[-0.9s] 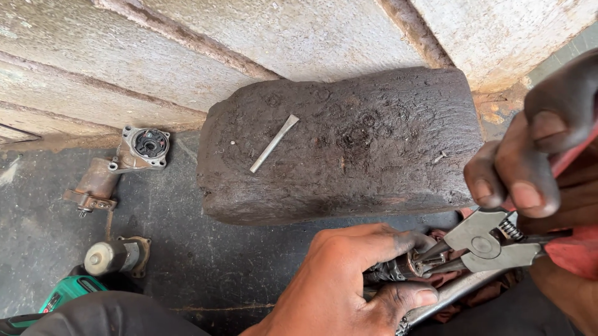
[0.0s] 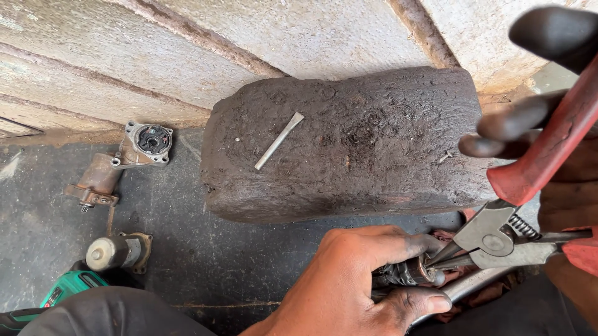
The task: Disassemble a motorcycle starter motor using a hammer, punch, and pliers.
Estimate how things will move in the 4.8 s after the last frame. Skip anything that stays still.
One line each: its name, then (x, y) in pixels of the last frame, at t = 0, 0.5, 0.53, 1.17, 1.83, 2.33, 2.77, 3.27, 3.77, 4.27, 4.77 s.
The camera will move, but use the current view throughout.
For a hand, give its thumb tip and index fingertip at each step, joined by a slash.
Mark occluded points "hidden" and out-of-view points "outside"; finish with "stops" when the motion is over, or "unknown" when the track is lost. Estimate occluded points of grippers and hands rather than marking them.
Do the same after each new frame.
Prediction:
red-handled circlip pliers: (503, 234) (504, 232) (504, 231) (485, 235) (476, 225) (467, 228) (477, 224) (475, 228) (476, 227) (483, 226) (487, 237)
greasy metal shaft assembly: (407, 272) (402, 255) (404, 258) (400, 262) (392, 262) (398, 265) (399, 265) (400, 264) (397, 262) (395, 261) (400, 262)
left hand: (444, 314)/(444, 258) (444, 291)/(448, 249) (445, 294)/(450, 250) (441, 300)/(435, 256) (426, 290)/(419, 262) (429, 296)/(422, 275) (437, 298)/(430, 273) (435, 297)/(422, 282) (425, 293)/(404, 287) (427, 295)/(416, 275) (428, 298)/(421, 281)

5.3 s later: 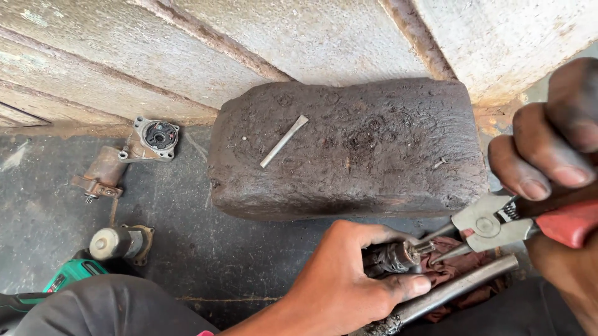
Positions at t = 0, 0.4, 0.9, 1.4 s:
red-handled circlip pliers: (487, 225) (475, 216) (474, 226) (482, 228)
right hand: outside/(593, 140) (590, 93)/(559, 37) (558, 125)/(509, 124) outside/(585, 164)

